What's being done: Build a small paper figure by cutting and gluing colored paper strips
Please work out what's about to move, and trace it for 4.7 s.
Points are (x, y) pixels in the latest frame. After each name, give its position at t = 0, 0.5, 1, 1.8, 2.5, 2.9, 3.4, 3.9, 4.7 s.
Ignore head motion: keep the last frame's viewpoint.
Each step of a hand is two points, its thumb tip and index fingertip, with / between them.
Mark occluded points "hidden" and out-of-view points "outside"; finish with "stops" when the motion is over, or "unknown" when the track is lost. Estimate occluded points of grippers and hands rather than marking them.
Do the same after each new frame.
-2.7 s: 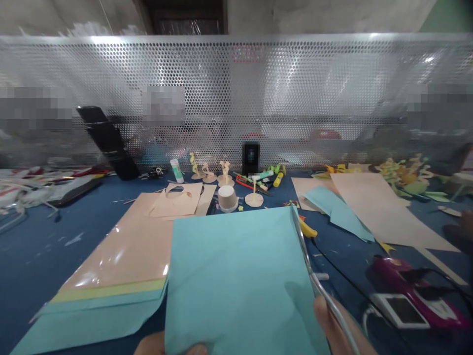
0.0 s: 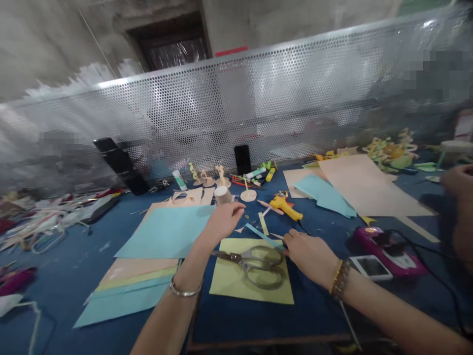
long light blue paper strip: (275, 244) (296, 257) (297, 259) (287, 226) (283, 231) (262, 234) (259, 214) (254, 227) (281, 244)
round paper base with yellow stick: (248, 193) (249, 193) (238, 210) (251, 229) (250, 227) (245, 219) (246, 218) (244, 217) (249, 233)
left hand: (245, 210)/(247, 210) (252, 180)/(249, 177) (232, 198)/(234, 200) (249, 217)/(250, 212) (248, 214)/(248, 213) (238, 205)/(239, 205) (235, 203)/(237, 203) (233, 202)/(235, 202) (248, 213)/(249, 211)
right hand: (289, 247)/(288, 245) (274, 236)/(277, 238) (256, 237)/(262, 236) (258, 205)/(259, 208) (259, 215)/(262, 219) (257, 224)/(258, 233) (247, 243)/(246, 253) (245, 249)/(254, 255) (251, 211)/(255, 217)

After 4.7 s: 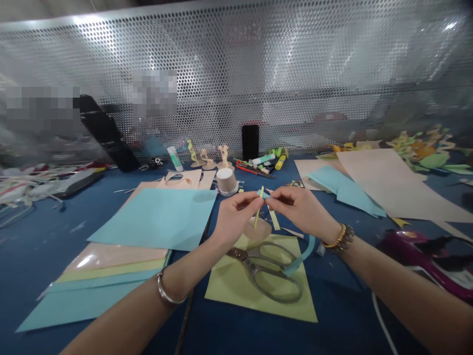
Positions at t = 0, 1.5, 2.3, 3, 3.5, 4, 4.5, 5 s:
long light blue paper strip: (310, 245) (294, 291) (262, 285) (247, 286) (229, 288) (225, 289) (223, 292) (223, 293)
round paper base with yellow stick: (257, 225) (264, 223) (252, 219) stops
yellow hot glue gun: hidden (350, 168) (328, 225) (329, 220) (331, 222) stops
left hand: (262, 200)/(262, 198) (270, 207)/(265, 212) (253, 210)/(249, 214) (248, 205)/(255, 215) (247, 207)/(249, 212) (249, 207)/(247, 211) stops
right hand: (267, 198)/(269, 207) (341, 179)/(328, 193) (306, 239)/(301, 245) (304, 233)/(298, 240) (304, 235)/(299, 243) (302, 237)/(297, 246) (304, 238)/(300, 248) (305, 240)/(302, 255)

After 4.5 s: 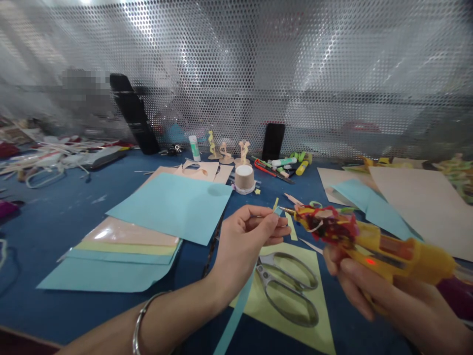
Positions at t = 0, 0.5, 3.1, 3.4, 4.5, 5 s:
long light blue paper strip: (241, 301) (241, 302) (242, 304) (242, 301) (238, 275) (248, 296)
yellow hot glue gun: (372, 248) (371, 250) hidden (370, 251) (368, 197) (335, 214)
left hand: (280, 213)/(274, 218) (279, 213)/(273, 217) (280, 212)/(273, 216) (279, 210)/(272, 215) (263, 197)/(259, 200) (280, 197)/(270, 198)

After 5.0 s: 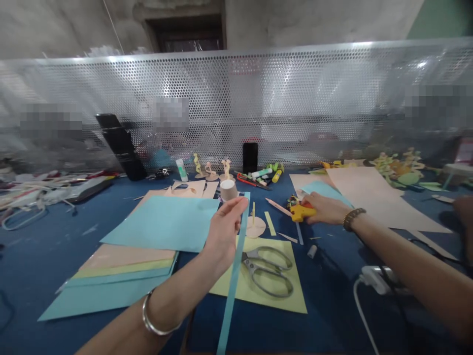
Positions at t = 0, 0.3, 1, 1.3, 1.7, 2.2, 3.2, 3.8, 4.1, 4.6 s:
long light blue paper strip: (235, 273) (258, 276) (329, 261) (323, 260) (313, 256) (309, 255) (264, 215) (261, 218) (273, 226) (272, 230)
left hand: (250, 200)/(245, 202) (261, 198)/(257, 200) (261, 210)/(262, 209) (262, 216)/(261, 212) (259, 215)/(259, 212) (260, 215)/(258, 214) stops
right hand: (302, 216)/(303, 207) (273, 209)/(272, 207) (280, 203)/(285, 206) (274, 213)/(280, 217) (270, 216)/(274, 219) (267, 218)/(271, 221) (267, 220)/(271, 222) (266, 224)/(263, 224) (267, 214)/(263, 217) (266, 218)/(259, 214)

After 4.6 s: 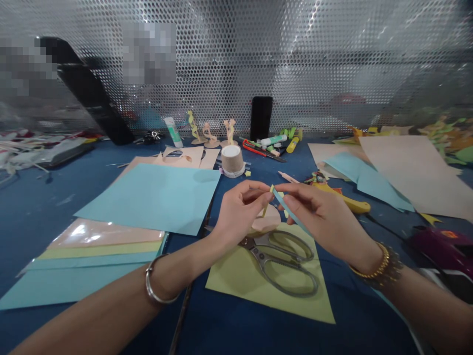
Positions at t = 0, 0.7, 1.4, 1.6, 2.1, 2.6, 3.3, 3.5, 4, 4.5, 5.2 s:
long light blue paper strip: (293, 216) (293, 216) (298, 220) (300, 222) (319, 249) (320, 251) (347, 279) (346, 277) (277, 190) (230, 273) (234, 266)
round paper base with yellow stick: (266, 216) (266, 216) (266, 216) (266, 217) (265, 219) (265, 219) (263, 218) (265, 217) (285, 205) (283, 221) (289, 229)
left hand: (273, 195)/(269, 194) (273, 194)/(268, 194) (273, 195)/(268, 195) (273, 195)/(268, 194) (272, 196)/(267, 195) (271, 196)/(267, 195) (253, 206)/(262, 188) (253, 197)/(252, 190) (283, 199)/(268, 193) (283, 200)/(284, 206) (285, 201)/(271, 203)
right hand: (285, 199)/(274, 192) (285, 199)/(273, 193) (286, 198)/(273, 193) (284, 199)/(272, 193) (285, 200)/(273, 196) (285, 200)/(272, 195) (287, 205)/(274, 203) (280, 209)/(271, 210) (285, 193)/(285, 195) (289, 203)/(287, 213) (285, 209)/(284, 210)

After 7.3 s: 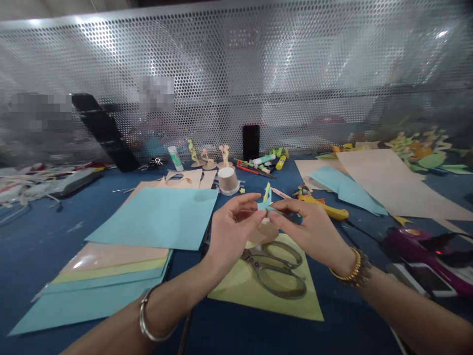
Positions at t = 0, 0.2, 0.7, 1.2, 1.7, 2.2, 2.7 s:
long light blue paper strip: (265, 203) (272, 208) (275, 211) (274, 211) (274, 210) (267, 203) (265, 201)
left hand: (266, 210)/(260, 198) (267, 210)/(259, 197) (268, 211)/(260, 198) (270, 212)/(268, 210) (272, 213)/(269, 210) (271, 210)/(265, 208) (269, 210)/(265, 206)
right hand: (270, 214)/(267, 213) (268, 219)/(266, 218) (268, 221)/(266, 225) (268, 219)/(265, 224) (270, 217)/(274, 231) (272, 213)/(267, 218) (272, 212)/(268, 215)

